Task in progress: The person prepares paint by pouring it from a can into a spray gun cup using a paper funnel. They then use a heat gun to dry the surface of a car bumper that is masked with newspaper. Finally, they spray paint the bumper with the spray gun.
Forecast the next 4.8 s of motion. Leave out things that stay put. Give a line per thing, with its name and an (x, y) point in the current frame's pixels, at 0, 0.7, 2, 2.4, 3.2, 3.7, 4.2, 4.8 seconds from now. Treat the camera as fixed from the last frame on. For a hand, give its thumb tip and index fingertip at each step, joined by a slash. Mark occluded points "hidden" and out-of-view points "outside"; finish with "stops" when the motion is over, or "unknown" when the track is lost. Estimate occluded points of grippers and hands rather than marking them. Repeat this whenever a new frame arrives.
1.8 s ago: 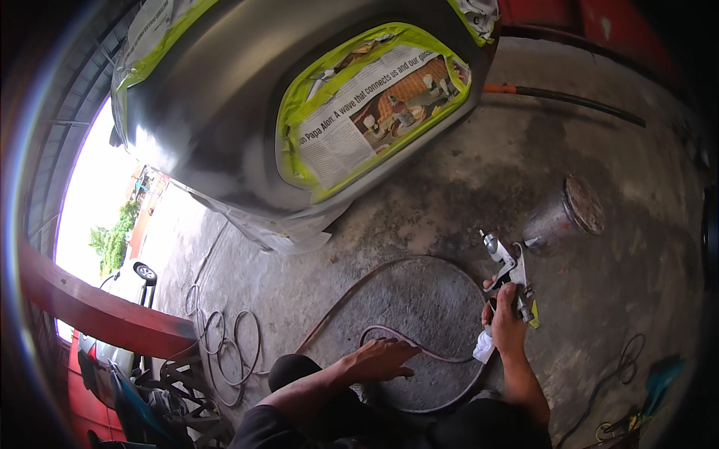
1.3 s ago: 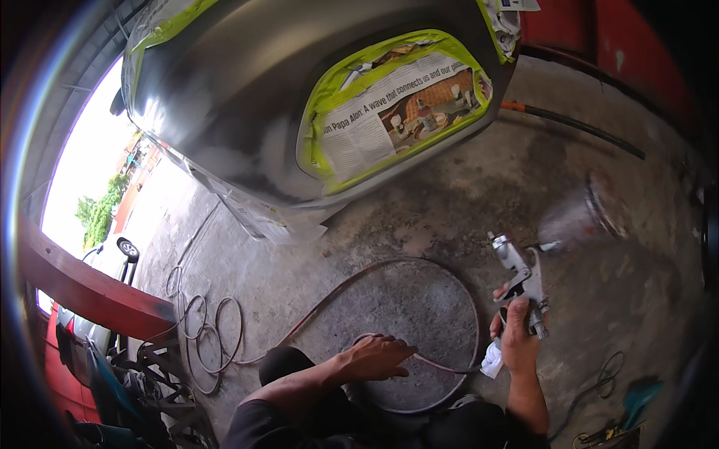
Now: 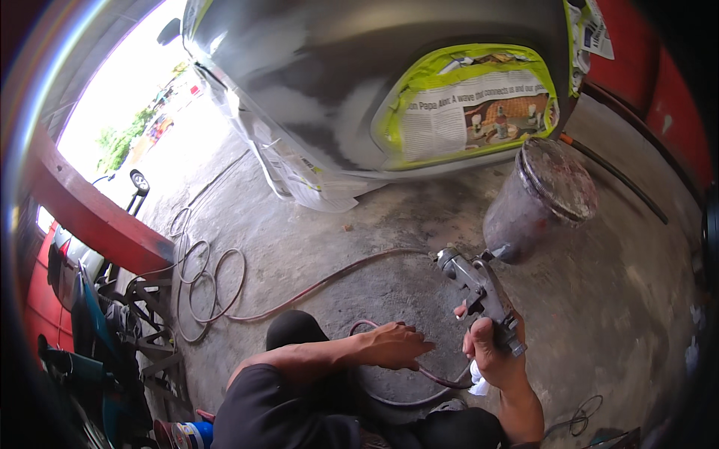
metal spray gun with paint cup: (485, 281) (562, 275) (514, 293) (531, 287) (421, 280) (383, 274) (397, 296) (376, 296)
left hand: (413, 369)/(431, 345) (415, 368)/(431, 345) (402, 378)/(419, 354) (349, 357)/(359, 353) (292, 380)/(311, 381) (289, 384)/(304, 383) (345, 197)/(320, 160) (364, 178)/(362, 152)
right hand: (471, 324)/(468, 313) (563, 297)/(535, 302) (521, 317)/(495, 315) (534, 292)/(514, 293) (406, 285)/(404, 276) (370, 285)/(364, 287) (382, 301)/(377, 300) (360, 302)/(354, 302)

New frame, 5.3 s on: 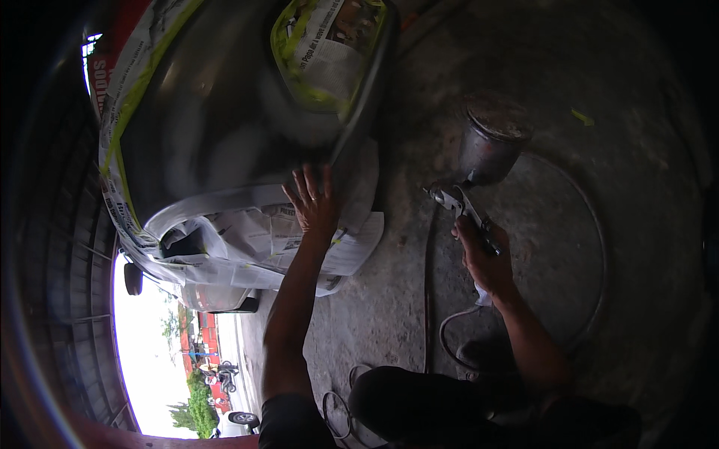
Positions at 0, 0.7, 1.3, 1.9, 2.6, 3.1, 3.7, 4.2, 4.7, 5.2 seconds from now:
metal spray gun with paint cup: (465, 199) (500, 191) (512, 185) (521, 189) (529, 189) (531, 189) (537, 187) (527, 193) (515, 191) (498, 191)
left hand: (341, 192)/(324, 166) (352, 160)/(378, 172) (369, 159)/(366, 154) (356, 180)/(320, 204) (366, 160)/(320, 197) (364, 172)/(318, 199) (344, 174)/(294, 202) (388, 213)/(391, 198) (334, 223)/(338, 203) (338, 211)/(338, 194)
right hand: (459, 222)/(458, 236) (497, 210)/(490, 219) (505, 208)/(498, 203) (514, 205)/(503, 203) (522, 206)/(513, 202) (524, 206)/(513, 202) (530, 204)/(520, 198) (518, 209)/(509, 203) (505, 211)/(494, 212) (492, 215)/(479, 220)

